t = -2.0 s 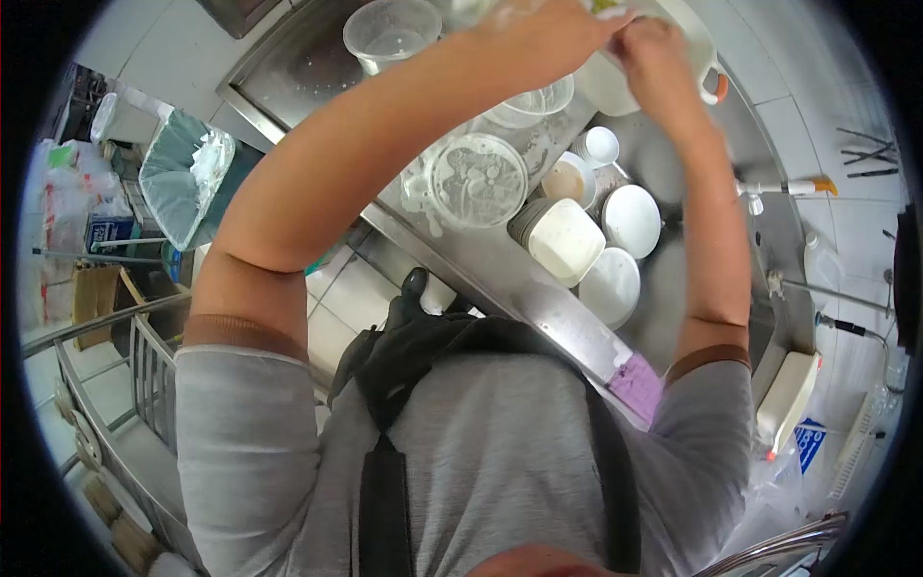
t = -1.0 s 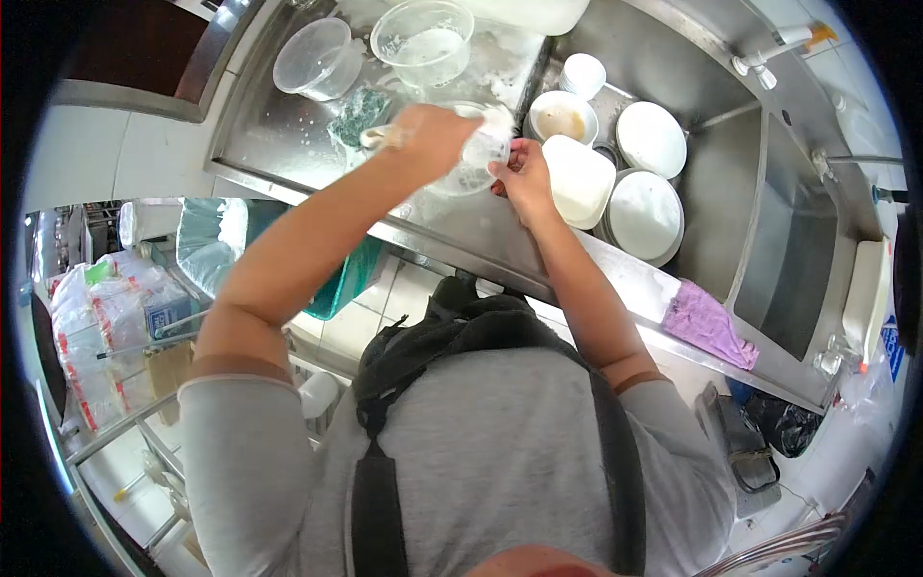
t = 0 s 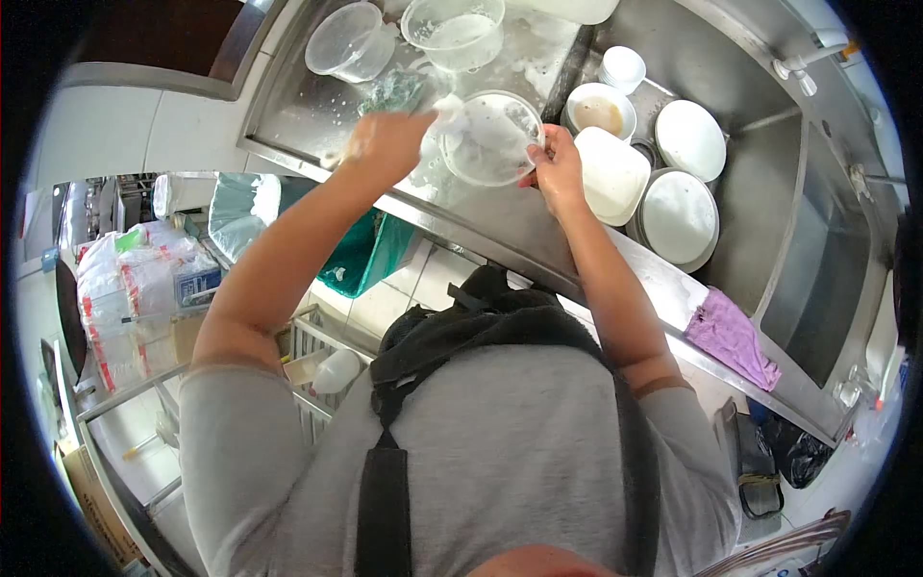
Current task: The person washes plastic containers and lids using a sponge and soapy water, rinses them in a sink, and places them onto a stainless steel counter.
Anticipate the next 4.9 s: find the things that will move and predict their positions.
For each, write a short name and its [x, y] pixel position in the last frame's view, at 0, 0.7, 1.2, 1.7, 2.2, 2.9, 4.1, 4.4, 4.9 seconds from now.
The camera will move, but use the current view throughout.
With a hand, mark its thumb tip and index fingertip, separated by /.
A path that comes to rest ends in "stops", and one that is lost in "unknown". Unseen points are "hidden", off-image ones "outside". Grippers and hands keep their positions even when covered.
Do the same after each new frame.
white long-handled dish brush: [411, 127] [408, 187] [467, 158] [454, 96] [375, 137] [463, 92] [377, 148] [336, 110] [340, 82]
clear round plastic container: [492, 138] [491, 139] [494, 138] [501, 134] [488, 129] [499, 126] [483, 128] [475, 116] [475, 116]
clear round plastic container: [454, 27] [454, 27] [454, 27] [454, 27] [454, 27] [454, 27] [454, 27] [454, 27] [389, 47]
left hand: [406, 146]/[427, 123] [418, 193]/[449, 170] [477, 170]/[507, 154] [478, 116]/[497, 104] [386, 132]/[404, 119] [500, 105]/[512, 95] [404, 149]/[422, 131] [356, 112]/[373, 92] [360, 88]/[380, 65]
right hand: [531, 147]/[534, 136] [528, 143]/[538, 130] [539, 135]/[539, 129] [536, 146]/[537, 131] [533, 168]/[513, 155] [536, 142]/[536, 126] [536, 137]/[540, 116] [512, 54]/[527, 39] [398, 33]/[388, 14]

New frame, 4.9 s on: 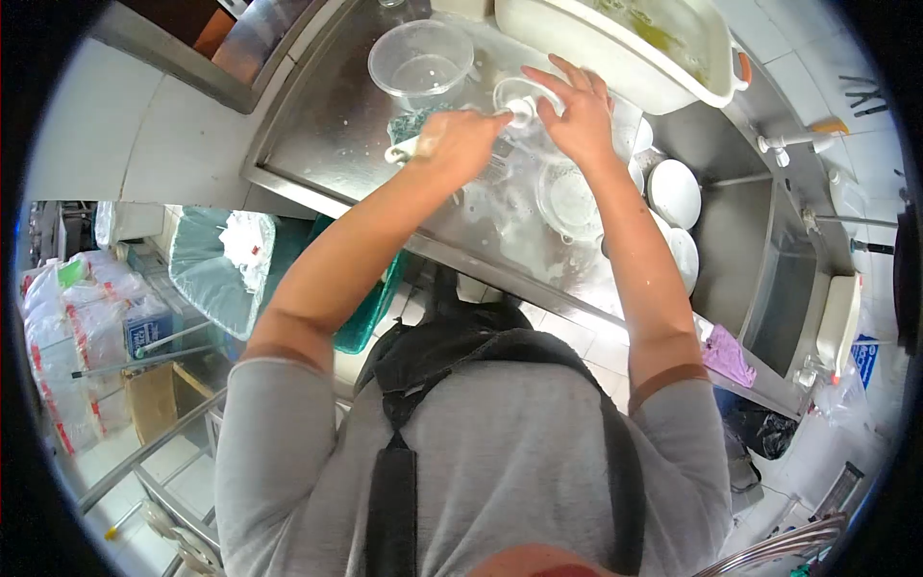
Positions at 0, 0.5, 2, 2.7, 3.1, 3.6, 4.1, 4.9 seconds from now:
white long-handled dish brush: [461, 131] [455, 138] [454, 138] [483, 115] [320, 105] [312, 113] [312, 113] [417, 178]
clear round plastic container: [531, 111] [518, 109] [547, 85] [536, 80] [552, 84] stops
clear round plastic container: [421, 61] [421, 61] [421, 61] [421, 61] [421, 61] [425, 58] [461, 7] [498, 193]
clear round plastic container: [424, 69] [424, 69] [424, 69] [424, 69] [424, 69] [411, 70] [417, 50] [436, 41]
left hand: [487, 146]/[511, 126] [487, 147]/[498, 136] [467, 141]/[481, 107] [503, 122]/[537, 87] [340, 95]/[339, 73] [432, 97]/[362, 53] [407, 93]/[356, 48] [444, 176]/[466, 162]
right hand: [544, 99]/[534, 71] [505, 97]/[509, 74] [529, 121]/[520, 95] [572, 113]/[559, 77] [546, 111]/[515, 79] [427, 88]/[411, 70] [464, 9]/outside [537, 216]/[552, 189]

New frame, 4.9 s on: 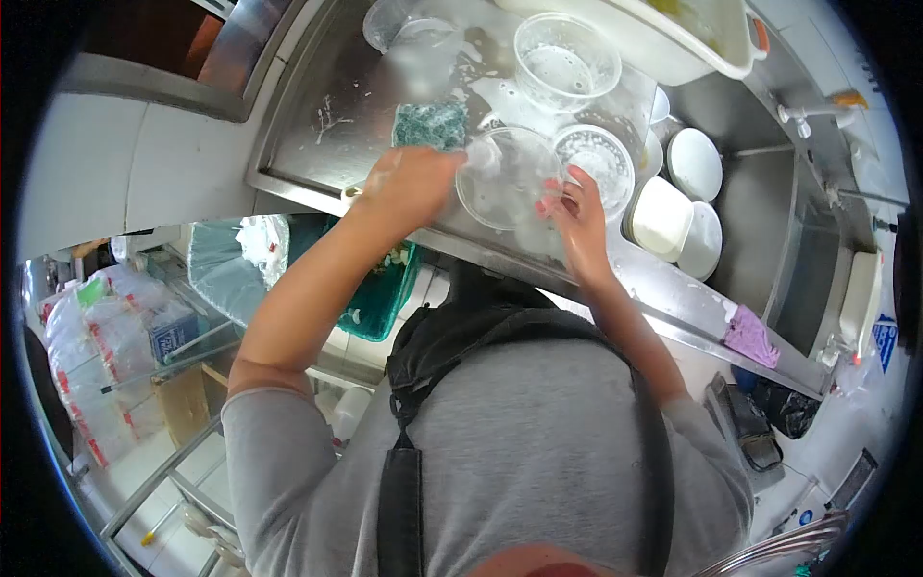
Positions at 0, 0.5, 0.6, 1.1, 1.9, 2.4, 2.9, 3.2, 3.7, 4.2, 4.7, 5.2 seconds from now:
white long-handled dish brush: [418, 176] [463, 141] [474, 152] [435, 150] [469, 197] [419, 155] [360, 160] [445, 209] [571, 149] [431, 134] [600, 193] [548, 193]
clear round plastic container: [594, 169] [594, 169] [594, 169] [594, 169] [594, 169] [594, 169] [594, 169] [594, 169] [620, 148] [481, 129] [491, 118] [491, 118]
clear round plastic container: [565, 62] [565, 62] [565, 62] [565, 62] [565, 62] [565, 62] [565, 62] [565, 62] [565, 62] [493, 36] stops
clear round plastic container: [509, 177] [499, 163] [494, 162] [495, 159] [495, 156] [486, 156] [481, 179] [555, 215] [640, 239] [600, 200] [599, 195] [605, 191]
left hand: [447, 171]/[470, 153] [470, 147]/[489, 129] [477, 142]/[493, 126] [460, 161]/[477, 145] [477, 207]/[501, 183] [425, 153]/[458, 133] [384, 155]/[398, 135] [467, 209]/[478, 192] [575, 158]/[599, 142] [460, 123]/[478, 108] [606, 203]/[617, 188] [566, 203]/[582, 177]
right hand: [550, 203]/[565, 173] [534, 179]/[538, 148] [533, 177]/[537, 146] [535, 174]/[538, 140] [529, 205]/[525, 134] [525, 196]/[523, 147] [506, 224]/[497, 214] [580, 255]/[582, 240] [677, 234]/[681, 229] [643, 225]/[643, 209] [635, 208]/[631, 197] [639, 215]/[636, 190]

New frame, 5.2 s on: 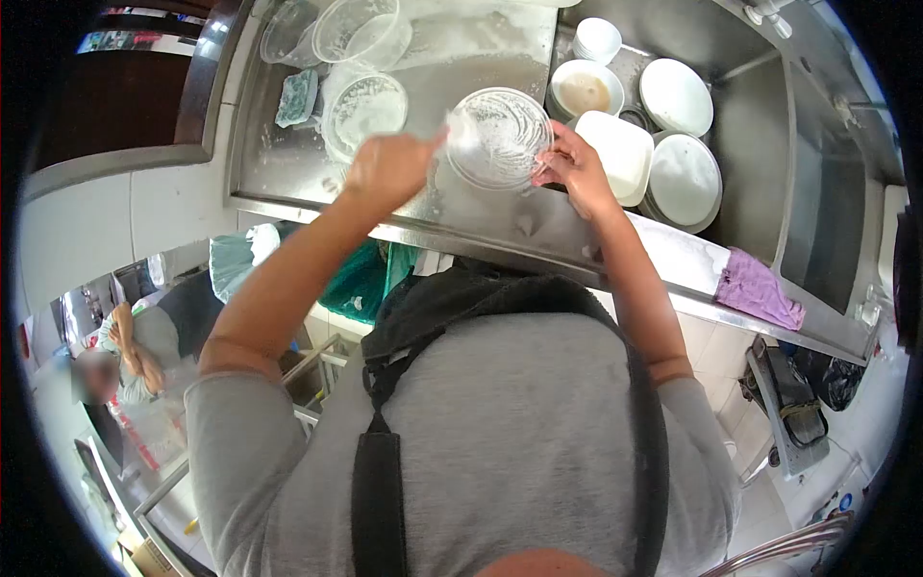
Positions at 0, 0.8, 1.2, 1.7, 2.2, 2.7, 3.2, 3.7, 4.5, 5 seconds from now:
white long-handled dish brush: [404, 159] [456, 104] [476, 101] [418, 119] [461, 93] [485, 71] [454, 55] [454, 64] [421, 138] [270, 65]
clear round plastic container: [499, 138] [490, 145] [487, 141] [493, 134] [495, 134] [509, 111] [503, 106] [495, 120] [508, 104] [462, 40]
left hand: [437, 162]/[454, 132] [485, 112]/[509, 101] [491, 106]/[491, 103] [453, 109]/[464, 99] [491, 93]/[492, 92] [496, 75]/[498, 73] [482, 66]/[485, 63] [481, 72]/[478, 69] [433, 134]/[446, 118] [283, 65]/[277, 50]
right hand: [544, 155]/[542, 129] [537, 147]/[541, 139] [537, 147]/[541, 142] [538, 146]/[542, 144] [540, 133]/[544, 139] [542, 98]/[546, 106] [542, 118]/[541, 119] [535, 121]/[539, 128] [547, 110]/[542, 112] [413, 121]/[402, 68]

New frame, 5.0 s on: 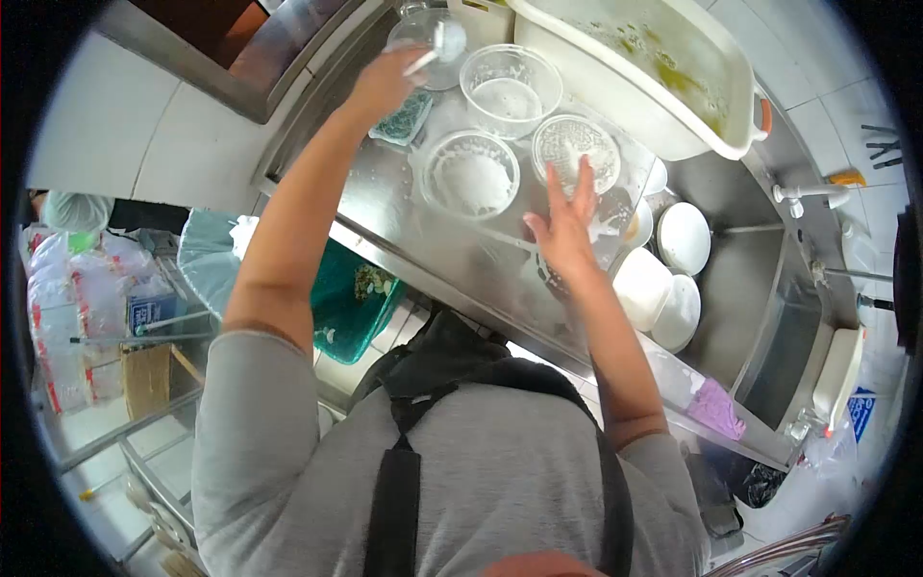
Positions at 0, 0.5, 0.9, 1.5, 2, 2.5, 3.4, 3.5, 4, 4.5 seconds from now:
white long-handled dish brush: [412, 66] [511, 230] [675, 202] hidden hidden hidden hidden hidden hidden hidden
clear round plastic container: [427, 43] [569, 165] [701, 309] [770, 315] [771, 313] [774, 315] [781, 330] [764, 320] [606, 202] [597, 203]
green scouring sponge: [402, 118] [402, 118] [402, 118] [402, 118] [402, 118] [402, 118] [402, 118] [402, 118] [549, 163] [615, 227]
left hand: [428, 77]/[427, 57] [491, 224]/[540, 209] [664, 207]/[688, 194] [891, 324]/[892, 329] unknown
right hand: [536, 214]/[556, 163] [605, 219]/[613, 193] [704, 347]/[697, 330] [782, 347]/[779, 330] [782, 345]/[776, 327] [785, 348]/[779, 328] [796, 364]/[790, 333] [787, 353]/[776, 319] [627, 205]/[651, 179] [608, 204]/[633, 177]

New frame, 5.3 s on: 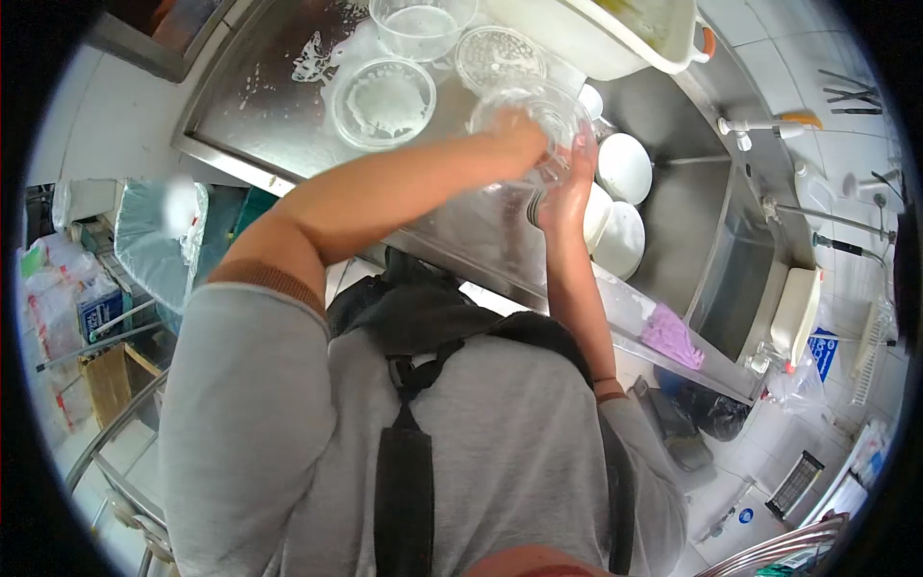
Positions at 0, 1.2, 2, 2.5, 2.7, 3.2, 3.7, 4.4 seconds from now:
clear round plastic container: [528, 133] [492, 134] [503, 108] [522, 119] [518, 110] [519, 124] [518, 133] [513, 113]
green scouring sponge: [545, 147] [519, 175] [496, 128] [541, 162] [543, 154] [546, 140] [546, 146] [546, 118]
left hand: [525, 163]/[531, 151] [506, 190]/[533, 169] [497, 159]/[513, 141] [524, 167]/[537, 152] [551, 164]/[554, 138] [557, 140]/[561, 118] [550, 145]/[555, 123] [561, 107]/[551, 93]
right hand: [579, 141]/[576, 128] [545, 144]/[533, 114] [508, 138]/[570, 97] [543, 116]/[583, 99] [548, 110]/[584, 88] [586, 115]/[557, 112] [601, 112]/[560, 94] [586, 119]/[572, 99]

